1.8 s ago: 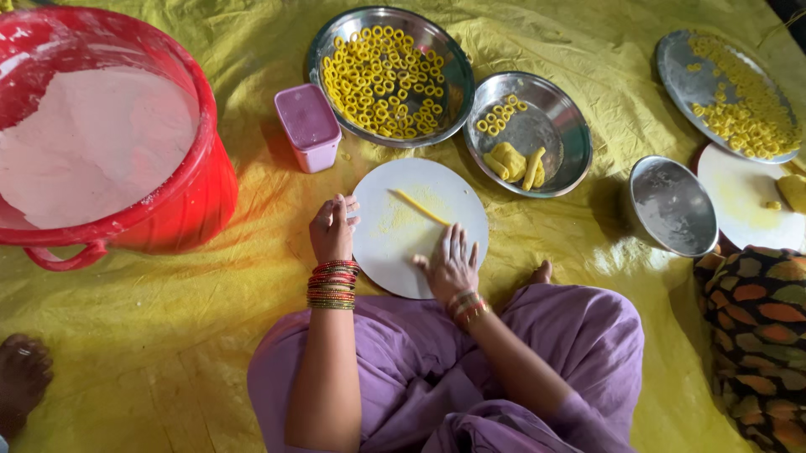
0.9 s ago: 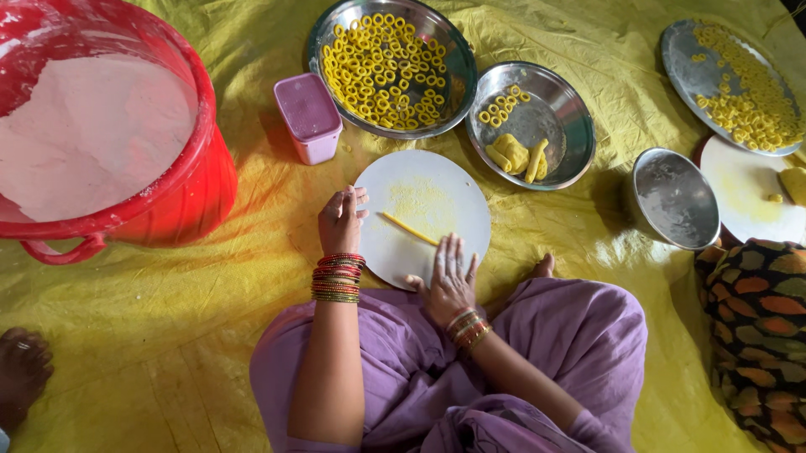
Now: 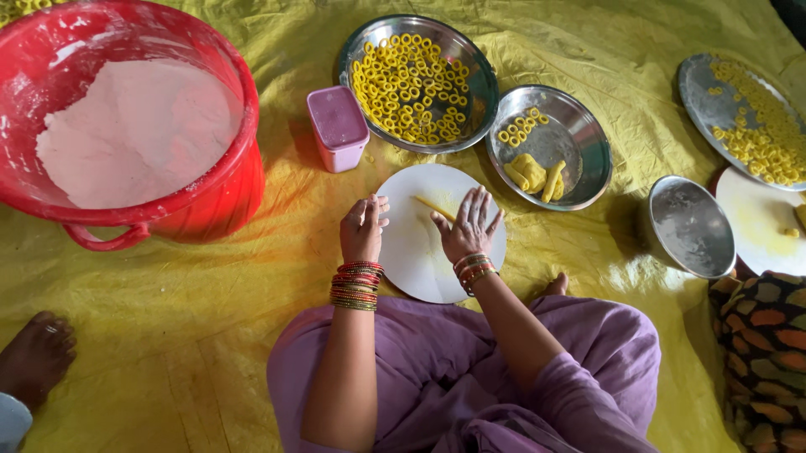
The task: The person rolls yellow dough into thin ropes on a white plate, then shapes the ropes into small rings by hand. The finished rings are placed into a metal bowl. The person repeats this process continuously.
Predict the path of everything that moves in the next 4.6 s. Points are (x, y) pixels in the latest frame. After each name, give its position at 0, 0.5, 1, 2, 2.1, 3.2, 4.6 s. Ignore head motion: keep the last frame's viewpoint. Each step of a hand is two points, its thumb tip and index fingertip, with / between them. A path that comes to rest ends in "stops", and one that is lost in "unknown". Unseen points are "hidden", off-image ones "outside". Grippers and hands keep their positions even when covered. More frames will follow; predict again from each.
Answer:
yellow dough rope: (448, 216) (441, 237) (431, 245) (451, 210) (448, 217) (448, 219) (448, 226)
right hand: (433, 213)/(473, 188) (398, 252)/(433, 217) (383, 272)/(410, 235) (402, 204)/(440, 176) (397, 221)/(434, 192) (399, 205)/(437, 176) (420, 235)/(458, 208)

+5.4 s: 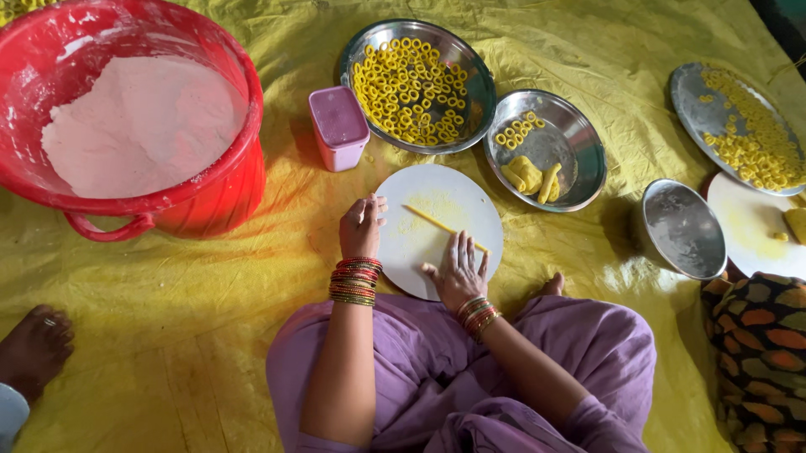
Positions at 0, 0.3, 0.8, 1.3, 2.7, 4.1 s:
yellow dough rope: (447, 228) (459, 207) (443, 236) (438, 245) (435, 252) (454, 206)
right hand: (422, 262)/(456, 230) (448, 208)/(485, 188) (431, 261)/(465, 234) (433, 287)/(469, 255) (420, 280)/(452, 249) (430, 205)/(467, 184)

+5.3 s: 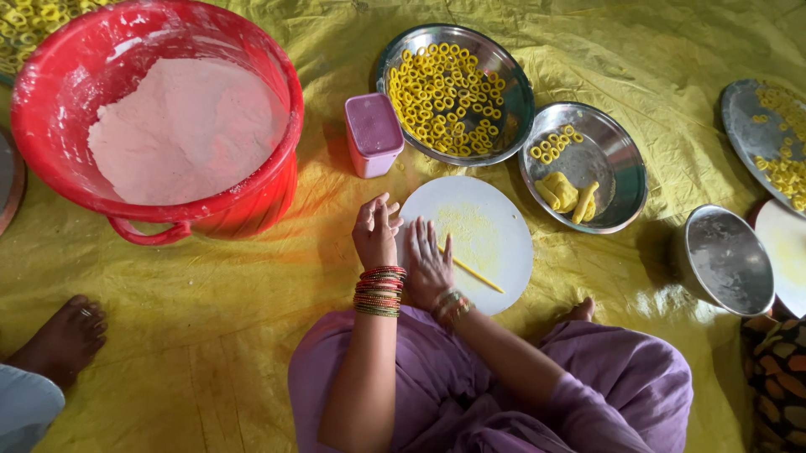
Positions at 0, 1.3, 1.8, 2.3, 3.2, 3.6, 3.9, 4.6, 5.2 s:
yellow dough rope: (455, 262) (475, 226) (457, 252) (454, 257) (461, 242) (460, 255) (479, 228) (475, 243) (458, 264)
left hand: (380, 202)/(385, 194) (384, 203)/(396, 202) (386, 202)/(399, 203) (387, 200)/(400, 203) (387, 202)/(401, 206) (387, 202)/(400, 206) (386, 204)/(398, 207) (387, 208)/(398, 211) (386, 210)/(398, 215)
right hand: (398, 261)/(416, 217) (423, 216)/(460, 187) (404, 261)/(431, 221) (398, 274)/(427, 231) (434, 245)/(468, 216) (428, 282)/(465, 251) (465, 223)/(500, 200) (470, 257)/(511, 237) (464, 299)/(504, 274)

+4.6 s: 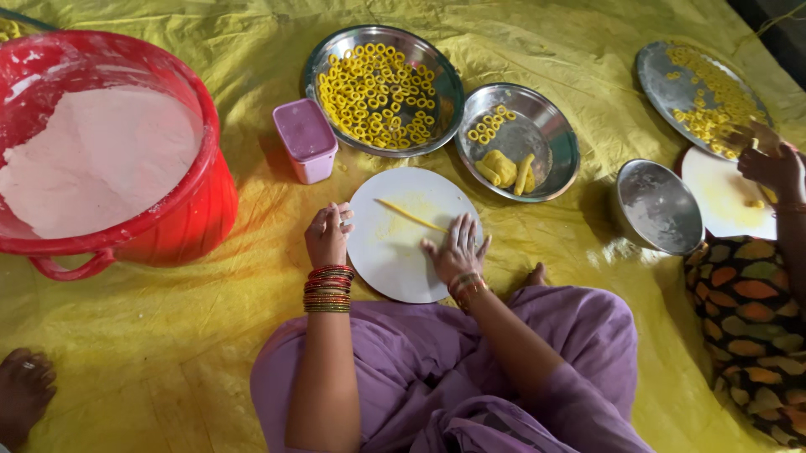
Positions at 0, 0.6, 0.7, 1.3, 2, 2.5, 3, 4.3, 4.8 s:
yellow dough rope: (428, 225) (414, 247) (423, 235) (413, 256) (409, 256) (405, 251) (418, 226) (403, 240) (404, 243)
right hand: (424, 239)/(461, 214) (424, 280)/(460, 250) (434, 254)/(473, 232) (411, 290)/(442, 250) (384, 293)/(405, 247) (365, 276)/(394, 233) (365, 224)/(400, 190) (355, 261)/(358, 215) (349, 262)/(354, 217)

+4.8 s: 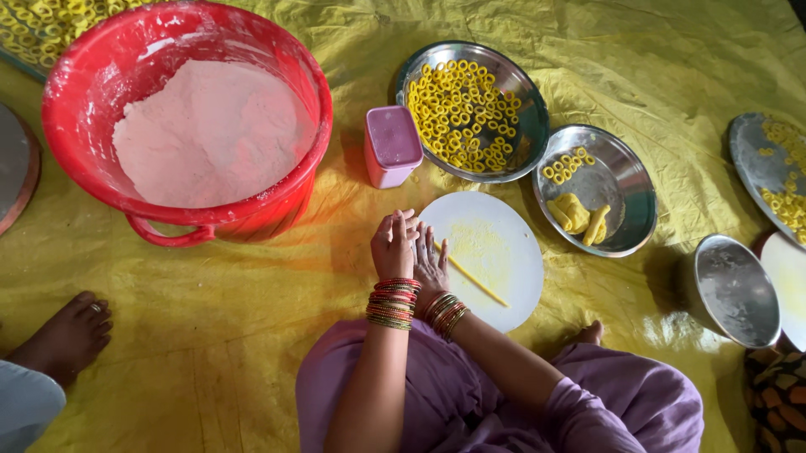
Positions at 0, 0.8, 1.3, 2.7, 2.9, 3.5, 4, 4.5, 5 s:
yellow dough rope: (457, 267) (478, 239) (475, 238) (484, 248) (483, 249) (487, 274) (474, 272) (472, 271) (478, 266)
left hand: (398, 213)/(410, 213) (391, 214)/(403, 214) (396, 218)/(405, 220) (451, 207)/(447, 209) (448, 203)/(444, 206) (469, 263)/(464, 254) (464, 261)/(461, 249) (465, 252)/(465, 247) (483, 253)/(481, 239)
right hand: (399, 273)/(413, 230) (435, 209)/(468, 182) (523, 278)/(541, 254) (528, 259)/(533, 253) (529, 256)/(533, 251) (476, 284)/(478, 251) (473, 283)/(472, 259) (476, 277)/(473, 267) (483, 271)/(475, 265)

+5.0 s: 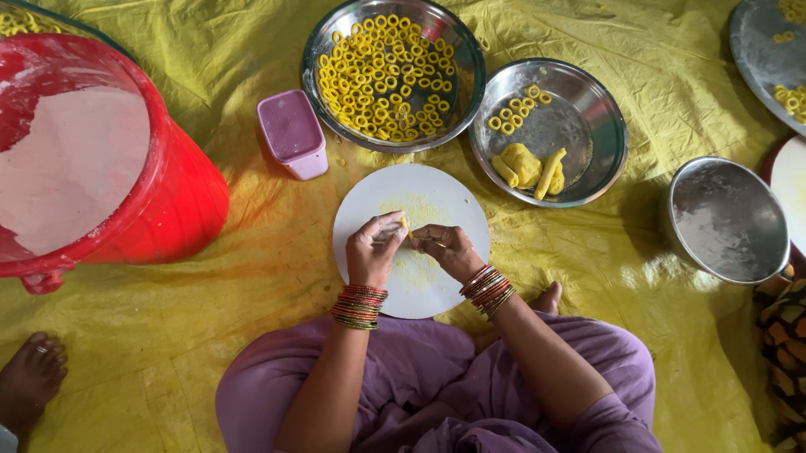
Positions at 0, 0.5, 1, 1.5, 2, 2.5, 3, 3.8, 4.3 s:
yellow dough rope: (413, 240) (414, 240) (414, 246) (406, 254) (398, 262) (407, 255) (407, 255) (407, 255) (425, 253)
small yellow dough ring: hidden hidden hidden hidden (380, 222) (399, 226) (411, 231) (417, 242) hidden
left hand: (403, 229)/(400, 214) (401, 237)/(409, 213) (400, 236)/(418, 220) (398, 240)/(416, 227) (378, 227)/(379, 209) (395, 229)/(390, 212) (398, 234)/(399, 213) (403, 237)/(395, 220) (373, 259)/(381, 254)
right hand: (417, 245)/(411, 239) (423, 245)/(411, 235) (419, 244)/(410, 241) (421, 247)/(410, 241) (402, 271)/(394, 254) (423, 236)/(420, 225) (422, 231)/(414, 226) (428, 242)/(422, 239) (495, 191)/(491, 185)

